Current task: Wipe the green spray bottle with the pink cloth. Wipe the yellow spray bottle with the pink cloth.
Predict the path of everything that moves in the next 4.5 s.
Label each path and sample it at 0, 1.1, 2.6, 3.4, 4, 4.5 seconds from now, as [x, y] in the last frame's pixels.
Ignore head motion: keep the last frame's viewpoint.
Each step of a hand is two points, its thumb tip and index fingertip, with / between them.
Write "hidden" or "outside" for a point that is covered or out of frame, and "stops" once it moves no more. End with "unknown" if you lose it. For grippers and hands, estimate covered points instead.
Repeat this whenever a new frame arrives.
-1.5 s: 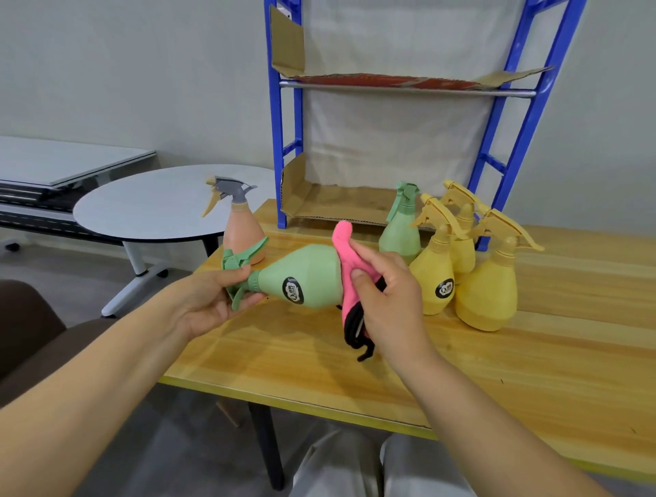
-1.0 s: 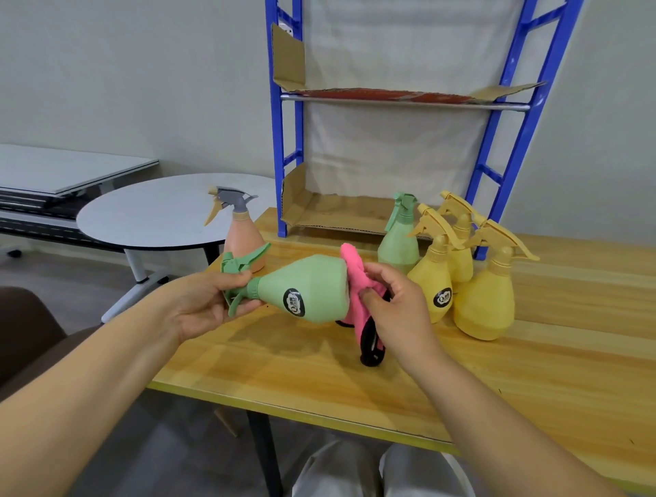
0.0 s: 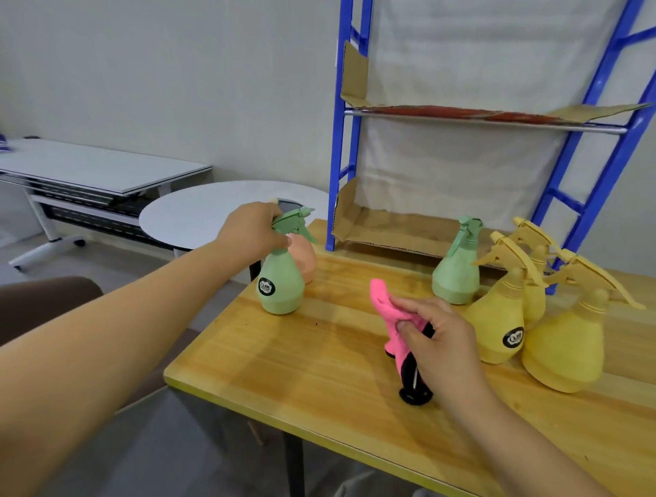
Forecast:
pink cloth with black trim: [398, 335] [568, 377] [439, 403] [441, 383] [438, 407] [446, 320]
green spray bottle: [281, 273] [299, 270] stops
yellow spray bottle: [498, 312] [498, 312] [428, 336] [421, 343] [425, 348] [420, 345]
left hand: [288, 241]/[279, 235] [497, 257]/[502, 242] [413, 268]/[435, 265] [420, 279]/[455, 284] [427, 277]/[459, 297] [446, 271]/[436, 247]
right hand: [397, 323]/[386, 296] [564, 372]/[565, 335] [458, 422]/[424, 398] [455, 387]/[427, 376] [447, 413]/[425, 407] [464, 325]/[439, 314]

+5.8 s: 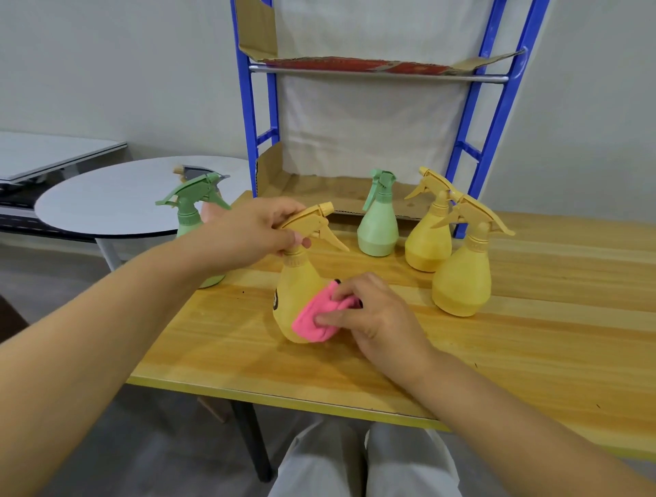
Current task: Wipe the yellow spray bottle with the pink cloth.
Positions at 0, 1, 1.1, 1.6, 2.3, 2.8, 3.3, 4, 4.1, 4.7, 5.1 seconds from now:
pink cloth with black trim: [321, 313] [325, 311] [311, 330] [336, 293] [363, 311] [360, 267] [367, 276] [370, 275] [374, 275] [353, 269] [320, 271]
yellow spray bottle: [299, 284] [286, 300] [284, 296] [295, 297] [303, 309] [296, 263] [304, 248] [309, 268] [307, 255] [307, 269] [293, 260]
left hand: [307, 239]/[319, 226] [242, 269]/[250, 271] [241, 271]/[247, 276] [251, 273]/[259, 264] [244, 287]/[257, 278] [238, 268]/[255, 265] [250, 272]/[265, 272] [253, 281]/[260, 281] [256, 277]/[264, 279] [274, 261]/[278, 254] [289, 253]/[300, 259]
right hand: [331, 315]/[313, 314] [338, 320]/[316, 298] [326, 331]/[303, 323] [345, 295]/[323, 274] [366, 297]/[339, 280] [360, 260]/[352, 223] [364, 272]/[358, 255] [366, 269]/[361, 237] [372, 270]/[372, 237] [354, 267]/[349, 234] [329, 268]/[318, 231]

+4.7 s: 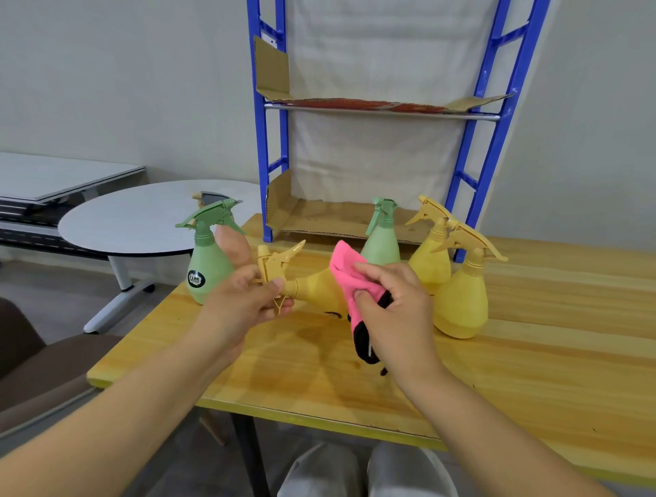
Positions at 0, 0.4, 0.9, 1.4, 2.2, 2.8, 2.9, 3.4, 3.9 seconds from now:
pink cloth with black trim: [355, 290] [324, 291] [317, 300] [372, 301] [366, 280] [348, 284] [355, 290] [354, 293] [362, 291]
yellow spray bottle: [313, 289] [300, 281] [297, 287] [328, 318] [345, 314] [335, 300] [317, 277] [263, 234] [272, 237]
left hand: [283, 281]/[287, 275] [296, 274]/[306, 280] [298, 272]/[311, 289] [348, 243]/[322, 266] [330, 246]/[332, 242] [322, 247]/[323, 239] [303, 229]/[307, 226] [260, 188]/[259, 186] [254, 190]/[260, 176]
right hand: [356, 288]/[352, 258] [333, 288]/[323, 255] [310, 294]/[303, 286] [377, 298]/[363, 268] [370, 284]/[364, 252] [354, 305]/[346, 283] [355, 302]/[347, 279] [355, 301]/[342, 276] [362, 297]/[350, 276]

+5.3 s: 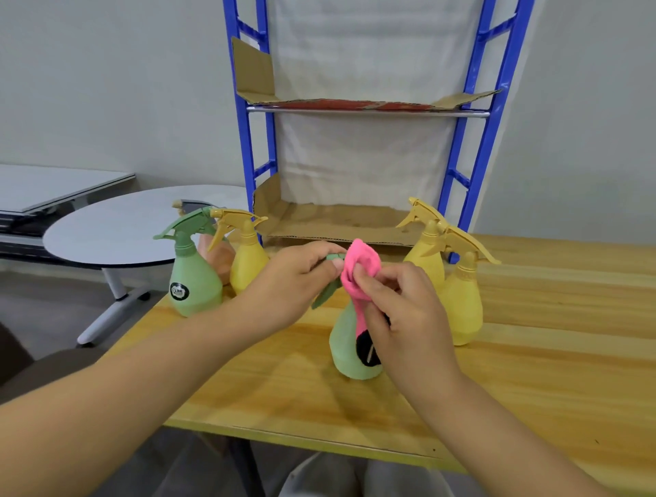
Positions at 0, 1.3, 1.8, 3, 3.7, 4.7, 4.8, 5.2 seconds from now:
pink cloth with black trim: [361, 287] [376, 323] [342, 292] [344, 329] [335, 297] [329, 353] [332, 362] [328, 304]
green spray bottle: [352, 328] [347, 318] [343, 321] [335, 308] [330, 314] [325, 308] [325, 313] [329, 324]
left hand: [340, 260]/[357, 261] [324, 233]/[354, 243] [347, 246]/[362, 238] [369, 277]/[363, 285] [340, 260]/[343, 258] [338, 261]/[335, 263] [342, 264]/[334, 266] [315, 245]/[363, 227]
right hand: [360, 294]/[355, 262] [396, 331]/[371, 320] [349, 302]/[335, 284] [365, 336]/[339, 308] [369, 304]/[347, 284] [345, 354]/[324, 346] [347, 360]/[328, 356] [348, 308]/[329, 294]

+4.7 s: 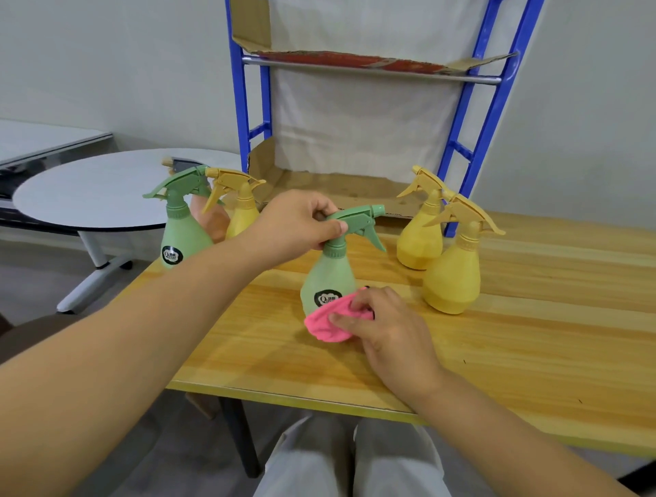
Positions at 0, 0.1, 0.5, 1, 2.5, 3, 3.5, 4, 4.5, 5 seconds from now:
pink cloth with black trim: [334, 319] [337, 327] [336, 269] [328, 310] [320, 319] [329, 316] [325, 310] [337, 303] [388, 278] [355, 288]
green spray bottle: [330, 274] [331, 279] [336, 290] [328, 271] [335, 271] [339, 268] [335, 267] [333, 268] [320, 276] [312, 297]
left hand: [346, 226]/[343, 228] [350, 229]/[341, 231] [324, 209]/[375, 191] [330, 229]/[352, 219] [355, 217]/[328, 228] [311, 214]/[361, 219] [342, 221]/[366, 213] [357, 218]/[358, 214] [297, 226]/[299, 222] [276, 255]/[275, 262]
right hand: [351, 320]/[328, 312] [353, 325]/[332, 322] [356, 273]/[337, 259] [351, 313]/[331, 301] [344, 337]/[324, 316] [354, 328]/[332, 316] [345, 325]/[321, 307] [355, 315]/[338, 295] [402, 291]/[392, 262] [371, 300]/[351, 272]

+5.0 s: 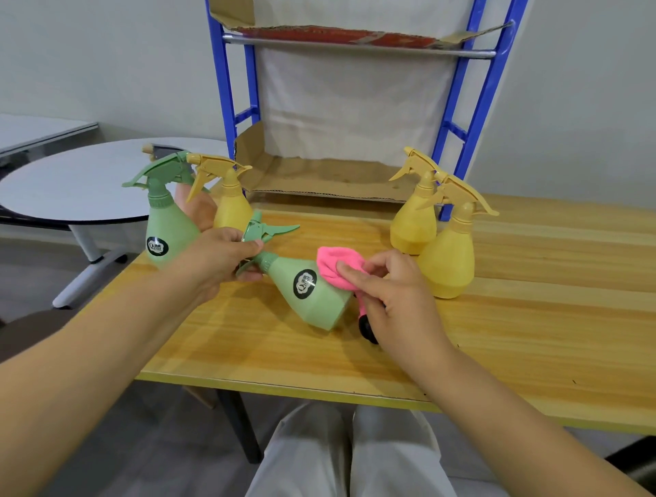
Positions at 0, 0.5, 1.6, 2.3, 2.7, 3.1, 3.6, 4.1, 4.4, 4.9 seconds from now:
pink cloth with black trim: [344, 274] [320, 317] [338, 276] [331, 298] [344, 263] [363, 285] [378, 270] [346, 269] [395, 243] [381, 249]
green spray bottle: [302, 284] [303, 277] [302, 279] [303, 271] [309, 276] [321, 295] [306, 247] [310, 229] [303, 220] [316, 253]
left hand: [264, 242]/[262, 249] [265, 250]/[260, 259] [227, 204]/[255, 249] [247, 267]/[262, 249] [249, 253]/[280, 232] [258, 257]/[291, 245] [236, 250]/[258, 234] [250, 261]/[258, 262] [245, 251]/[255, 255] [245, 267]/[263, 261]
right hand: [361, 286]/[339, 258] [336, 327]/[318, 311] [348, 284]/[329, 264] [347, 297]/[327, 293] [357, 268]/[336, 249] [365, 278]/[339, 265] [379, 257]/[375, 232] [349, 265]/[334, 241] [400, 234]/[401, 198] [385, 239]/[371, 206]

